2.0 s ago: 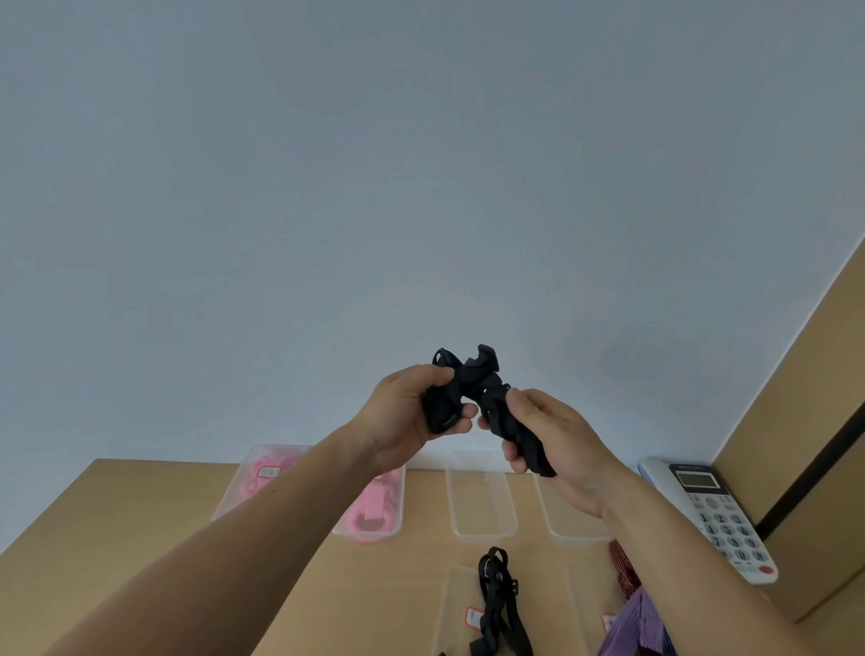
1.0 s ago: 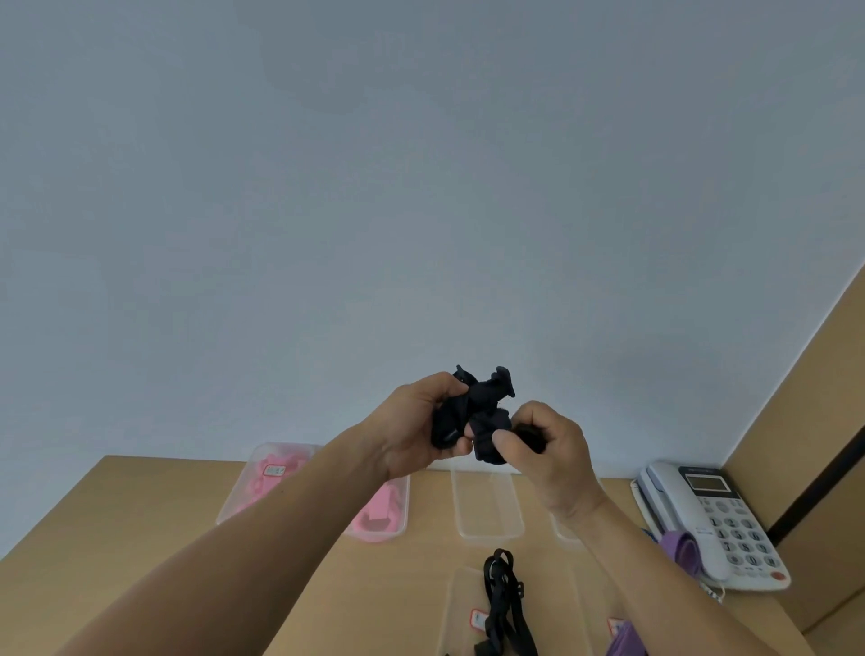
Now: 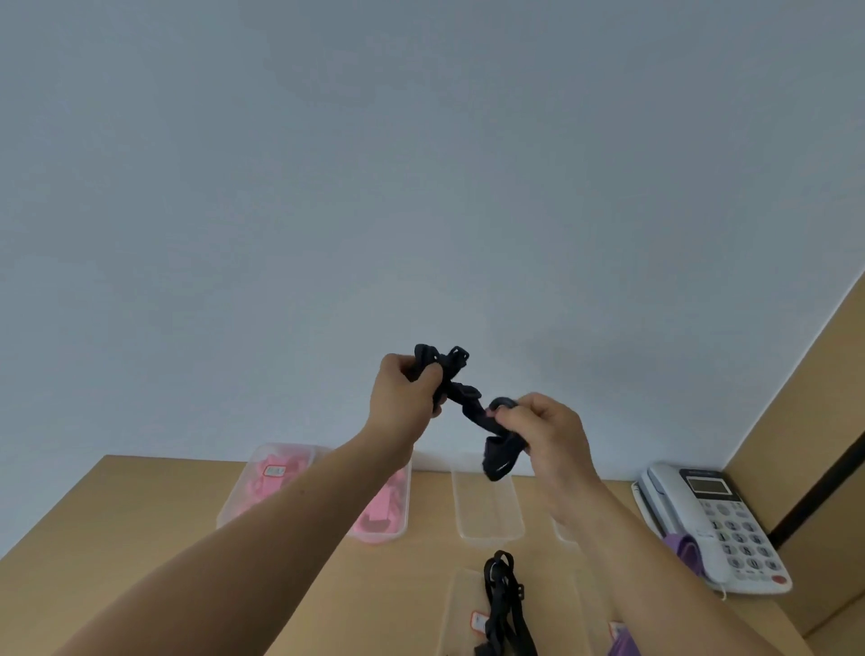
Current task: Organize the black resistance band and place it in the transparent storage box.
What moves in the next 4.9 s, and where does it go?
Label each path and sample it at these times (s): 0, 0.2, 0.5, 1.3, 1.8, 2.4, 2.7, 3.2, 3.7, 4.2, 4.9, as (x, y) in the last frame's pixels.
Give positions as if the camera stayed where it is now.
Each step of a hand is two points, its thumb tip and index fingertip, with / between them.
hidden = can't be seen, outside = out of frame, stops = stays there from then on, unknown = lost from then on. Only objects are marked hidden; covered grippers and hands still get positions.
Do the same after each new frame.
black resistance band with hooks: (466, 399) (437, 369) (483, 395) (484, 368) (511, 478) (554, 465) (527, 422) (537, 403) (500, 467) (429, 435) (469, 455)
left hand: (431, 372)/(428, 377) (403, 350)/(413, 359) (454, 407)/(448, 398) (464, 375)/(498, 377) (484, 473)/(499, 498) (541, 471)/(552, 485) (503, 436)/(531, 438) (500, 416)/(497, 411) (503, 451)/(515, 423) (429, 432)/(416, 421) (458, 474)/(469, 432)
right hand: (496, 411)/(501, 425) (503, 418)/(497, 421) (557, 352)/(543, 357) (530, 428)/(534, 394) (532, 443)/(520, 460) (533, 417)/(546, 420) (522, 437)/(514, 444) (550, 395)/(529, 398) (489, 418)/(498, 379) (438, 441)/(444, 431) (468, 472)/(468, 448)

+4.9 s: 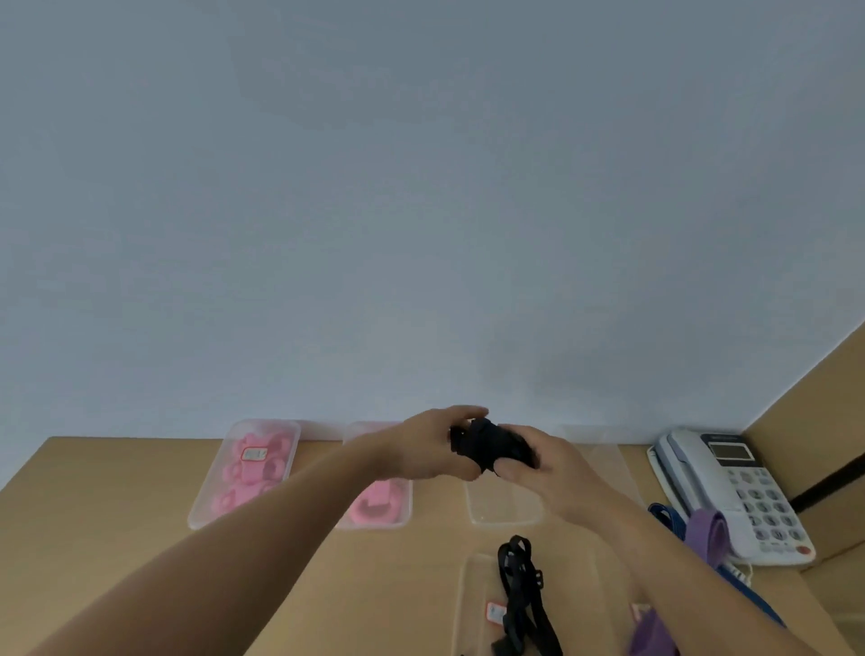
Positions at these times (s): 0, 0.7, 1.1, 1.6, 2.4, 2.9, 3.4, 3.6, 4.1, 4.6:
black resistance band with hooks: (523, 601) (523, 601) (523, 601) (523, 601) (523, 601) (521, 624) (509, 624) (507, 623) (577, 634) (632, 568)
left hand: (478, 470)/(487, 414) (498, 462)/(480, 454) (480, 467)/(474, 425) (477, 469)/(475, 437) (477, 460)/(477, 429) (479, 542)/(489, 505) (474, 629)/(478, 606) (474, 638)/(475, 610) (538, 536)/(524, 558) (640, 466)/(651, 495)
right hand: (491, 467)/(488, 436) (497, 453)/(492, 433) (491, 445)/(496, 443) (495, 441)/(497, 444) (505, 450)/(497, 436) (525, 574)/(525, 551) (515, 636)/(499, 596) (517, 645)/(492, 613) (568, 538)/(560, 522) (655, 418)/(617, 463)

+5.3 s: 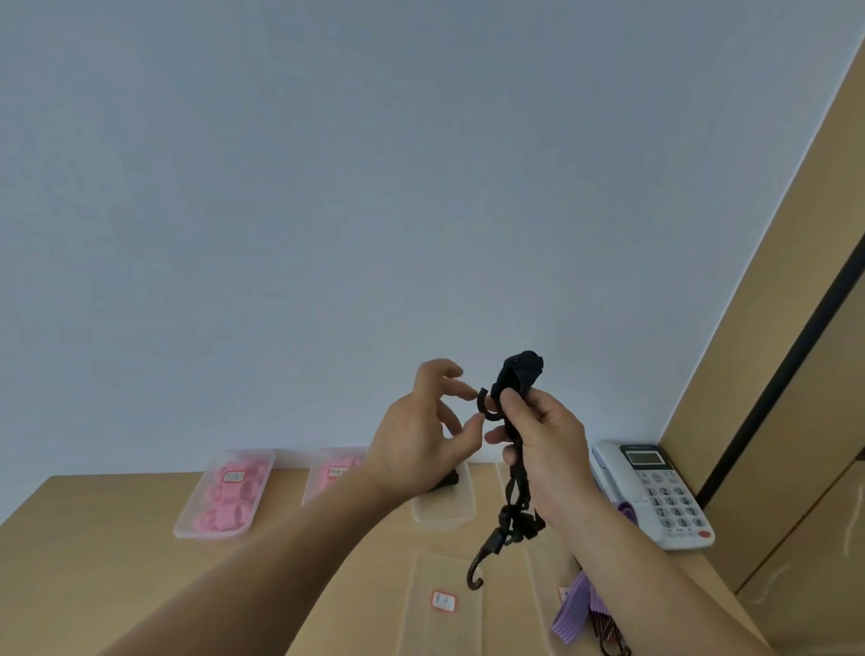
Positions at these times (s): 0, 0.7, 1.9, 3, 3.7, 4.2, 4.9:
black resistance band with hooks: (516, 460) (491, 504) (479, 478) (496, 482) (486, 457) (493, 459) (481, 443)
left hand: (483, 419)/(463, 374) (457, 432)/(468, 406) (439, 416)/(454, 392) (432, 433)/(462, 406) (451, 424)/(470, 412) (435, 431)/(470, 410) (460, 429)/(471, 406)
right hand: (501, 393)/(492, 394) (484, 393)/(448, 418) (463, 405)/(443, 433) (474, 415)/(452, 435) (468, 409)/(455, 434) (478, 406)/(459, 433) (475, 425)/(467, 447)

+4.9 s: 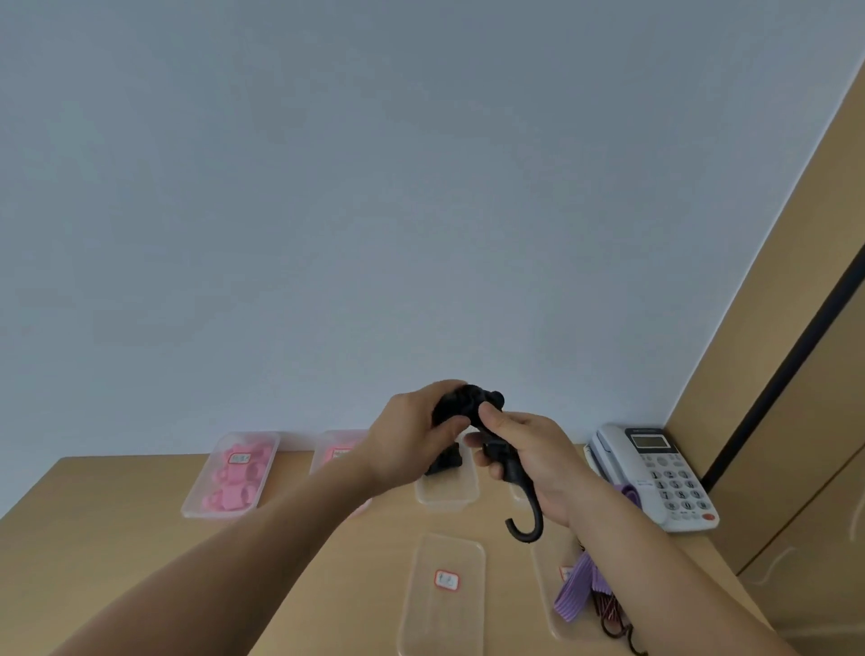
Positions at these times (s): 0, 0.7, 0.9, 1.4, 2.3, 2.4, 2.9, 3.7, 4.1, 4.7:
black resistance band with hooks: (484, 426) (482, 416) (466, 429) (447, 396) (437, 405) (429, 410) (421, 419) (434, 462) (437, 500) (436, 493)
left hand: (462, 411)/(473, 389) (455, 396)/(446, 366) (483, 430)/(492, 435) (453, 400)/(464, 404) (452, 408)/(450, 391) (443, 414)/(441, 393) (417, 443)/(420, 406) (417, 482)/(418, 440) (434, 496)/(422, 455) (430, 487)/(425, 482)
right hand: (477, 407)/(469, 429) (498, 393)/(491, 386) (478, 409)/(472, 388) (491, 399)/(480, 403) (452, 398)/(437, 382) (439, 402)/(420, 393) (397, 418)/(418, 405) (441, 469)/(428, 452) (446, 491)/(425, 488) (443, 476)/(437, 480)

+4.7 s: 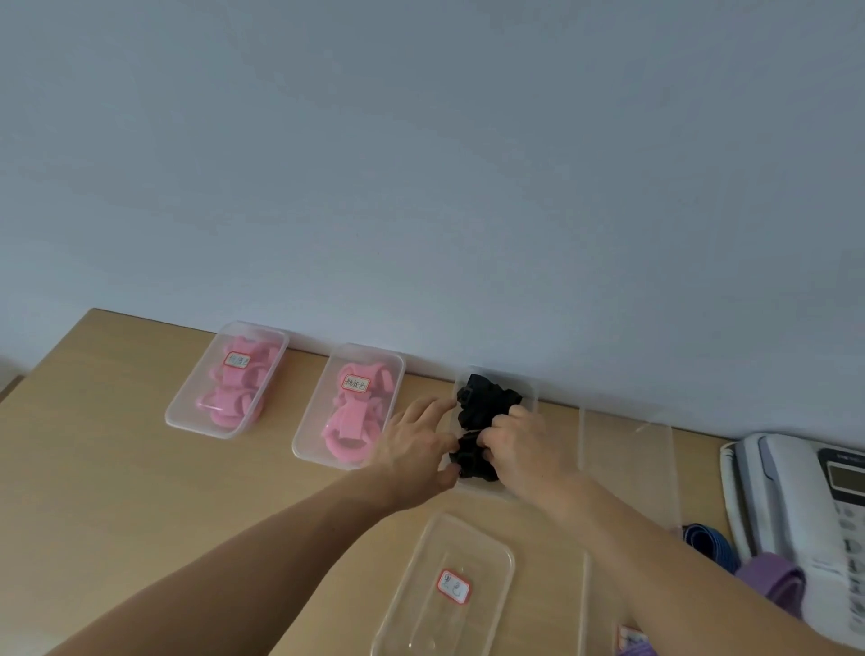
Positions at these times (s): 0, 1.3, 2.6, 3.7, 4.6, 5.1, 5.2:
black resistance band with hooks: (473, 456) (483, 462) (490, 466) stops
transparent box lid with label: (447, 595) (447, 595) (445, 610) (493, 440) stops
left hand: (459, 462)/(458, 445) (472, 461)/(478, 387) (403, 555)/(402, 555) (450, 398)/(449, 381) (456, 399)/(459, 376) (467, 404)/(475, 365) (477, 412)/(492, 372)
right hand: (484, 444)/(477, 442) (500, 448)/(492, 422) (470, 577)/(477, 581) (525, 399)/(548, 397) (533, 415)/(541, 415) (537, 416)/(539, 385) (537, 416)/(538, 386)

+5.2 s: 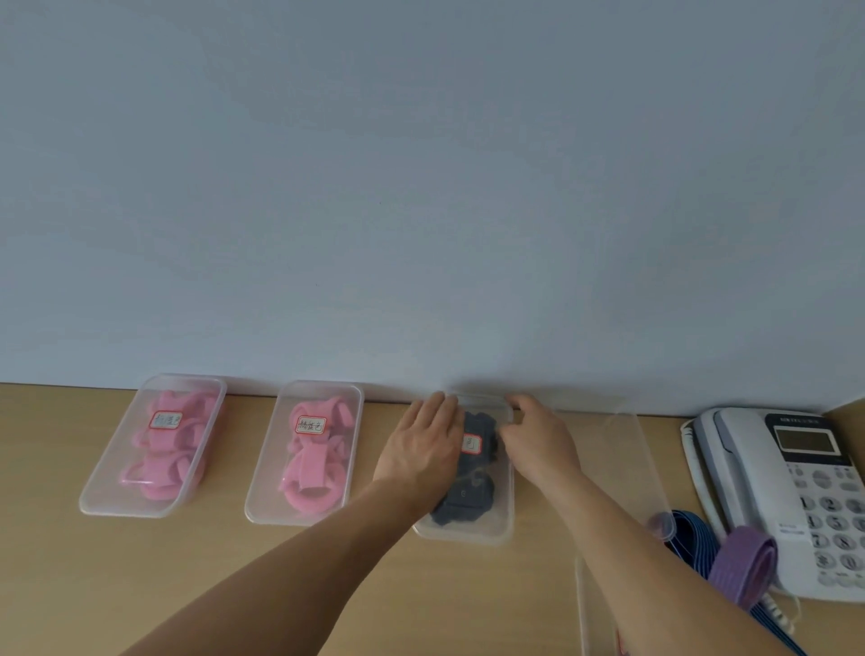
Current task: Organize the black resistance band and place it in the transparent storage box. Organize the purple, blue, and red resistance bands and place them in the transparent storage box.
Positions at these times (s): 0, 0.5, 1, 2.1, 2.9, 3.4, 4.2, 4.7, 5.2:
transparent box lid with label: (466, 465) (463, 466) (457, 475) (456, 471) (449, 464) (451, 455) stops
left hand: (446, 433)/(455, 389) (501, 458)/(473, 394) (496, 476)/(471, 405) (465, 443)/(455, 397) (468, 465)/(445, 413) (448, 451)/(432, 402) (549, 549)/(548, 489) outside/(641, 618) outside/(688, 625)
right hand: (508, 427)/(503, 395) (506, 425)/(500, 403) (502, 410)/(498, 436) (490, 528)/(495, 531) (497, 470)/(496, 493) (492, 460)/(492, 474) (634, 555)/(625, 529) outside/(703, 639) outside

